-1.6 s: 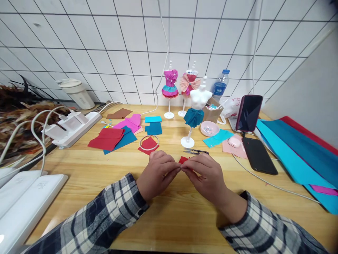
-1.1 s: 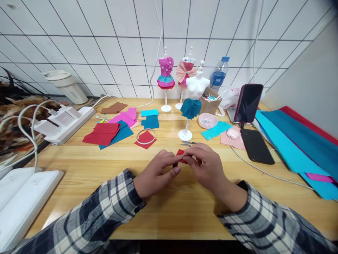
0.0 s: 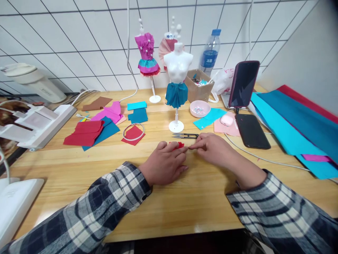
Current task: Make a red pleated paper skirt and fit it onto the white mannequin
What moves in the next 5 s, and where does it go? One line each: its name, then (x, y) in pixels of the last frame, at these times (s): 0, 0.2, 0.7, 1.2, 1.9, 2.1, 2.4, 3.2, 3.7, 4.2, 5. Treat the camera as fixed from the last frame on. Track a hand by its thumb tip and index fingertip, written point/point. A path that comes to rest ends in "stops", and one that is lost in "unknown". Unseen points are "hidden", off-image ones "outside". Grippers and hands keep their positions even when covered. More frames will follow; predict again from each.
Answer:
thin white tape roll: (134, 132) (134, 132) (134, 132) (134, 133) (134, 125) (160, 139) (157, 141) (152, 147) (157, 156) (123, 127) (132, 135)
left hand: (187, 168)/(182, 161) (186, 166)/(183, 161) (185, 167)/(182, 161) (126, 138)/(129, 137) (135, 139)/(137, 137) (159, 157)/(165, 150) (161, 157)/(167, 152) (158, 155)/(159, 158) (156, 162)/(157, 169) (131, 134)/(133, 137) (163, 156)/(162, 166)
right hand: (199, 148)/(188, 149) (199, 148)/(188, 149) (204, 139)/(194, 139) (204, 136)/(195, 134) (165, 147)/(162, 136) (160, 153)/(164, 140) (162, 154)/(165, 144) (166, 151)/(162, 152) (167, 160)/(161, 163) (174, 151)/(169, 154) (166, 153)/(166, 153)

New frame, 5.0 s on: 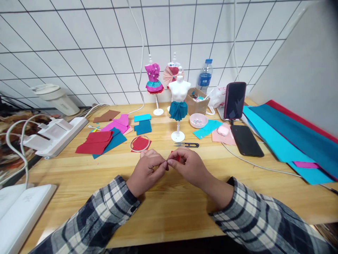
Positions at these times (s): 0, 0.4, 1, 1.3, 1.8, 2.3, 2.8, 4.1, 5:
small white tape strip: hidden (166, 154) (168, 162) (167, 164) (166, 162) hidden hidden hidden hidden
left hand: (168, 162)/(167, 171) (163, 156)/(167, 165) (167, 166)/(168, 169) (165, 165)/(166, 169) (165, 164)/(168, 168) (165, 167)/(165, 171) (164, 166)/(162, 174) (165, 165)/(164, 171) (166, 163)/(166, 171)
right hand: (170, 159)/(170, 159) (172, 159)/(168, 159) (171, 163)/(170, 165) (170, 164)/(168, 166) (170, 163)/(167, 163) (171, 165)/(169, 167) (170, 166)/(165, 167) (170, 163)/(168, 164) (170, 163)/(168, 165)

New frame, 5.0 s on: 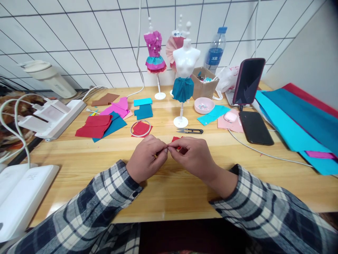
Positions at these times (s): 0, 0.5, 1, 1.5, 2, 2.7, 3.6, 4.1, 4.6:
small white tape strip: hidden (176, 142) (251, 43) hidden hidden hidden hidden hidden hidden
left hand: (167, 148)/(166, 156) (168, 152)/(173, 156) (167, 157)/(169, 163) (164, 151)/(170, 153) (165, 150)/(171, 151) (171, 152)/(175, 143) (171, 138)/(167, 141) (181, 150)/(180, 150) (182, 152)/(179, 151)
right hand: (171, 148)/(168, 150) (175, 141)/(180, 143) (242, 53)/(246, 46) (220, 73)/(217, 66) (169, 147)/(167, 144) (197, 130)/(194, 132) (196, 141)/(187, 133) (191, 136)/(189, 139) (197, 139)/(189, 140)

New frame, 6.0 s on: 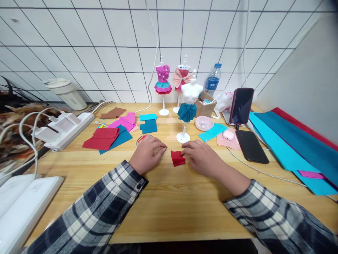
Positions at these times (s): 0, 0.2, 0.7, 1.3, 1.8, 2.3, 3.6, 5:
red pleated paper piece: (178, 158) (177, 159) (179, 157) (178, 150) (177, 160) (180, 169) (174, 172) (175, 173)
left hand: (165, 149)/(166, 148) (163, 151)/(163, 153) (171, 158)/(169, 158) (180, 160)/(182, 156) (176, 159)/(177, 163) (178, 164)/(178, 167) (176, 165)/(175, 162) (173, 164)/(172, 166)
right hand: (189, 158)/(182, 157) (184, 163)/(177, 156) (182, 164)/(182, 164) (184, 153)/(184, 155) (181, 159)/(177, 154) (178, 161)/(178, 162) (182, 163)/(177, 164) (181, 164)/(178, 163)

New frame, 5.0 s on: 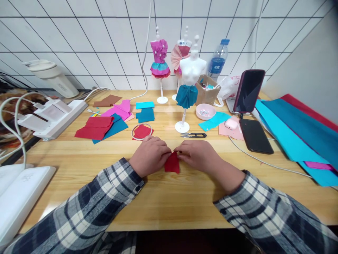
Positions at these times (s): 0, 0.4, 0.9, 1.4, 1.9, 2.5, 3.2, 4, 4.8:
red pleated paper piece: (172, 163) (174, 161) (175, 163) (174, 166) (174, 165) (171, 157) (174, 149) (176, 147) (178, 146)
left hand: (170, 154)/(169, 156) (172, 156)/(172, 155) (174, 155)/(172, 156) (173, 156)/(173, 158) (172, 159)/(172, 160) (173, 151)/(172, 152) (178, 160)/(175, 152) (172, 152)/(170, 154) (177, 152)/(175, 154)
right hand: (179, 154)/(175, 154) (179, 153)/(176, 153) (180, 152)/(178, 154) (181, 154)/(177, 155) (179, 153)/(179, 154) (178, 153)/(177, 149) (181, 153)/(180, 154) stops

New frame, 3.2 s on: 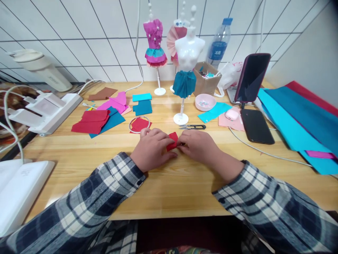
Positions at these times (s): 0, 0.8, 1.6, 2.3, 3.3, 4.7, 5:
red pleated paper piece: (172, 141) (174, 140) (177, 138) (177, 144) (174, 154) (171, 151) (173, 151)
left hand: (176, 152)/(173, 144) (170, 145)/(168, 147) (175, 145)/(174, 146) (174, 143)/(172, 144) (175, 148)/(175, 148) (172, 140)/(172, 141) (173, 145)/(172, 146)
right hand: (179, 145)/(179, 146) (180, 145)/(182, 147) (181, 145)/(180, 147) (179, 144)/(178, 146) (180, 147)/(179, 148) (187, 151)/(185, 154) (180, 142)/(179, 143)

